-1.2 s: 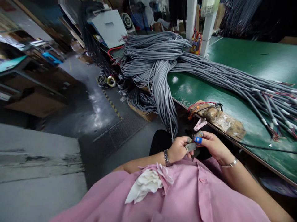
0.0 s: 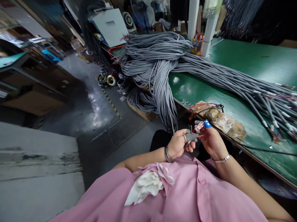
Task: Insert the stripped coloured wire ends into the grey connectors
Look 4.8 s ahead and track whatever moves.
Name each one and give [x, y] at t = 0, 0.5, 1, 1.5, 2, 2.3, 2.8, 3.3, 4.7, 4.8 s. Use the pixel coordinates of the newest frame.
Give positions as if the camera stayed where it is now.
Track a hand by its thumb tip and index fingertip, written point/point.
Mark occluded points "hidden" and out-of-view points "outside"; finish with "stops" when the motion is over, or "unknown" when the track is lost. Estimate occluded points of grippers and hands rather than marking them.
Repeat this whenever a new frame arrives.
grey cable end with coloured wires: [191, 137] [190, 139] [189, 137] [190, 137] [189, 145] [191, 148] [190, 142] [191, 138] stops
left hand: [196, 136]/[193, 140] [194, 138]/[192, 143] [192, 134]/[191, 139] [193, 135]/[192, 141] [195, 143]/[191, 147] [198, 150]/[193, 153] [195, 141]/[194, 145] [196, 137]/[195, 142] [198, 138]/[196, 142] [199, 138]/[196, 142]
right hand: [206, 123]/[201, 127] [213, 121]/[199, 127] [210, 123]/[197, 126] [210, 121]/[198, 122] [197, 138]/[197, 140] [194, 140]/[194, 142] [207, 124]/[198, 129] [206, 122]/[200, 126] [209, 122]/[199, 127] [209, 122]/[199, 127]

